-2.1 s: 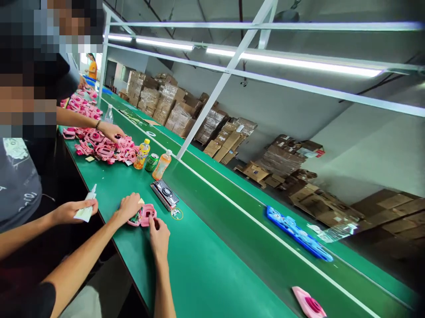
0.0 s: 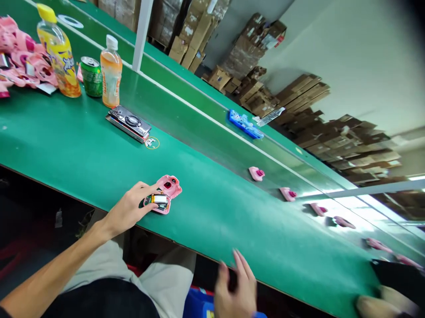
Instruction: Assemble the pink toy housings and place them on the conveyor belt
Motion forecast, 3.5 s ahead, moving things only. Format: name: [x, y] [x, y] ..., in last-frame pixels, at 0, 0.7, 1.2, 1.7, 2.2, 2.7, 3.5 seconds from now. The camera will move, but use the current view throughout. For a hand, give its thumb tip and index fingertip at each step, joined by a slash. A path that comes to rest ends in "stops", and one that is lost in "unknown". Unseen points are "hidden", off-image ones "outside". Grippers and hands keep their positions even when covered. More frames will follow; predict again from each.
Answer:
pink toy camera housing: [163, 195] [164, 196] [166, 193] [164, 196] [161, 187] [156, 172] [161, 174]
left hand: [155, 202]/[164, 185] [156, 209]/[163, 194] [156, 204]/[159, 199] [153, 209]/[162, 202] [152, 204]/[150, 180] [134, 164]/[149, 149] [151, 171]/[153, 165]

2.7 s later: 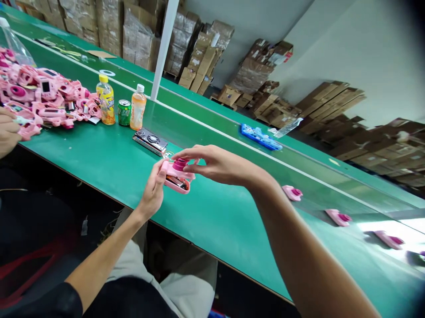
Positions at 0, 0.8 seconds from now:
left hand: [162, 168]/[170, 160] [171, 177]/[172, 174]
right hand: [181, 169]/[170, 163] [182, 185]/[179, 182]

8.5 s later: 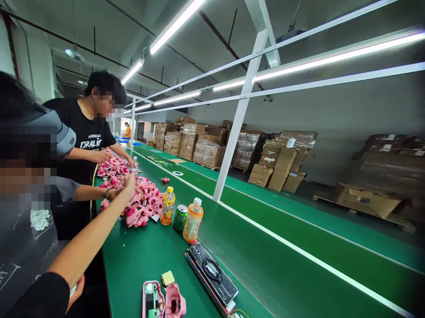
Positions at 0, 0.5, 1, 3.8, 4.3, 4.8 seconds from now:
pink toy camera housing: [163, 300] [163, 300] outside hidden outside outside

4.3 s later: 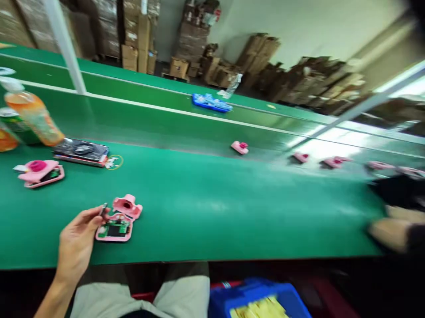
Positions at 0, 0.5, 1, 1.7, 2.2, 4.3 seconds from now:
pink toy camera housing: [120, 220] [119, 219] [118, 219] [114, 218] [115, 219] [75, 220]

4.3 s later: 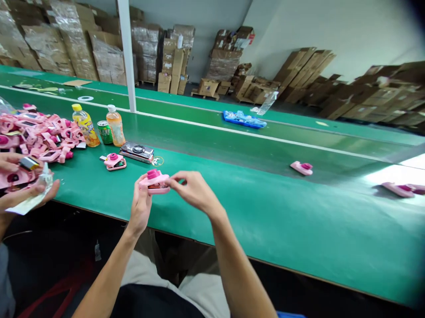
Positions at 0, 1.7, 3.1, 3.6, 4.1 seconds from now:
pink toy camera housing: [155, 182] hidden hidden hidden [241, 151]
pink toy camera housing: [115, 162] [115, 162] [115, 162] [115, 162] [131, 177]

